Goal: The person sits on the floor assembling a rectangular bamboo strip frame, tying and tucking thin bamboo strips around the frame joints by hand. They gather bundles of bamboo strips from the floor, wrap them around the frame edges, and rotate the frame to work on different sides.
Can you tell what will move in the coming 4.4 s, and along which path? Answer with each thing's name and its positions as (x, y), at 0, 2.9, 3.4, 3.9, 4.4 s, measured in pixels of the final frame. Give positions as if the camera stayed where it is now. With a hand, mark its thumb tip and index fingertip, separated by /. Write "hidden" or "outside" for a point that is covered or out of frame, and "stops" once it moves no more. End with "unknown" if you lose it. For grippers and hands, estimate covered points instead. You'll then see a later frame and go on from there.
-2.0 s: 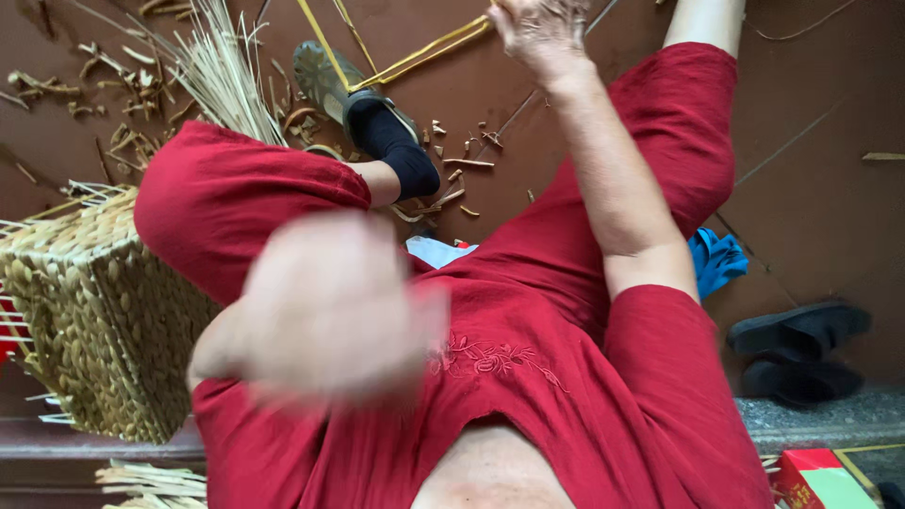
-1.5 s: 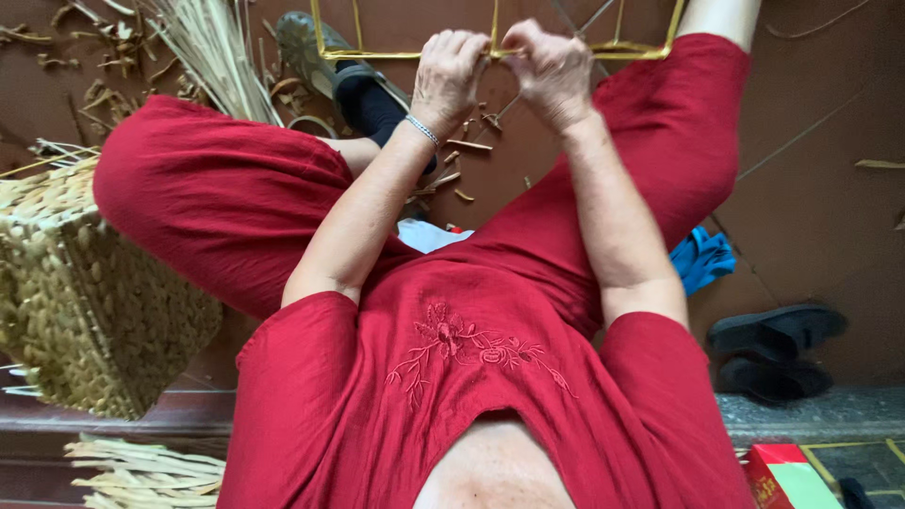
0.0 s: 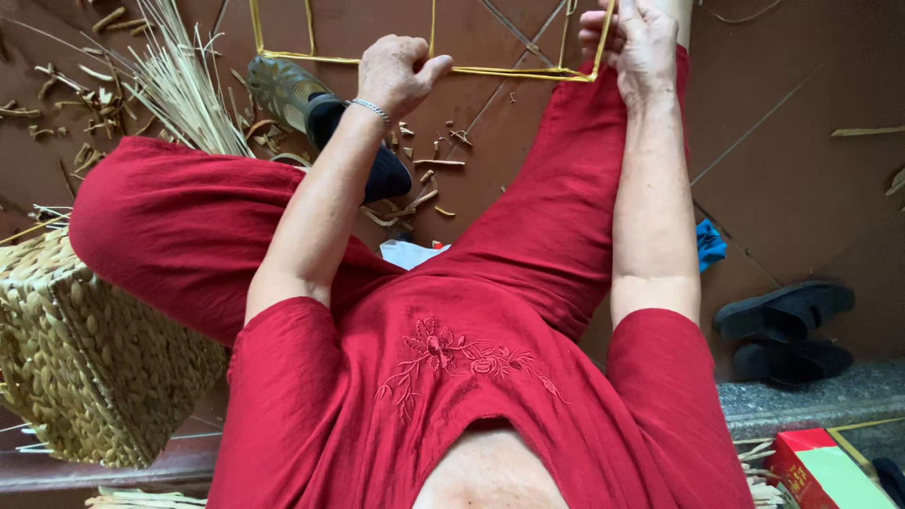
yellow rectangular frame: (431, 35) (460, 11) outside outside outside
bundle of thin bamboo strips: (191, 92) (191, 92) (191, 92) (191, 92) (282, 227)
left hand: (451, 57)/(422, 67) (450, 5)/(395, 16) outside outside (241, 134)/(233, 130)
right hand: outside/(605, 1) outside outside outside outside

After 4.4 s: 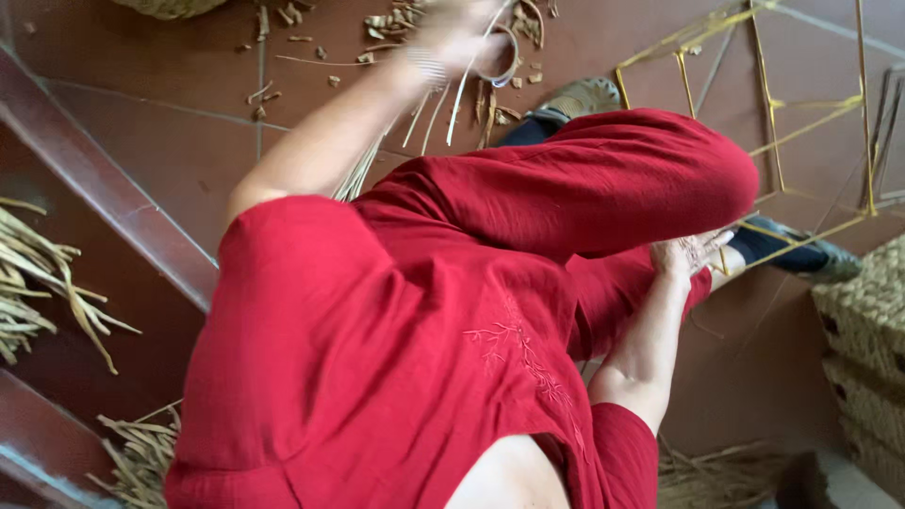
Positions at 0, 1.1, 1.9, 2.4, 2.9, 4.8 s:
yellow rectangular frame: (756, 127) (682, 164) (889, 181) stops
bundle of thin bamboo strips: (403, 99) hidden (477, 89) (623, 111) (581, 141) (582, 142)
left hand: (492, 39)/(489, 27) (368, 51)/(364, 62) (565, 53)/(553, 71) (610, 125)/(642, 94) (606, 102)/(610, 104) (595, 83)/(592, 83)
right hand: (651, 209)/(694, 192) (649, 226)/(674, 219) (796, 134)/(783, 126) (669, 105)/(666, 93) (657, 100)/(625, 107) (637, 107)/(638, 100)

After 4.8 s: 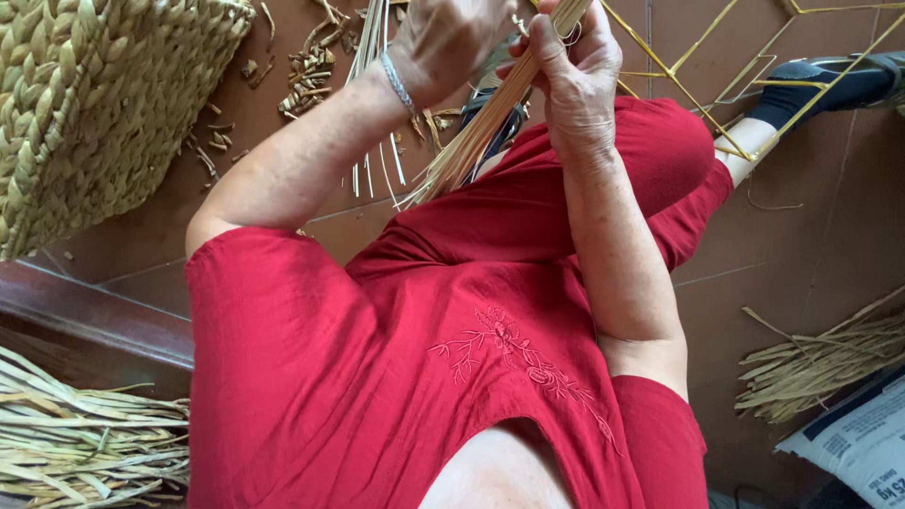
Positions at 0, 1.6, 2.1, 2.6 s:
bundle of thin bamboo strips: (512, 85) (495, 93) (508, 93) (508, 72)
left hand: (497, 12)/(494, 14) (518, 31)/(517, 25) (518, 51)/(515, 58) (490, 131)/(495, 112)
right hand: (542, 22)/(543, 10) (541, 17)/(527, 8) (568, 6)/(562, 10) unknown

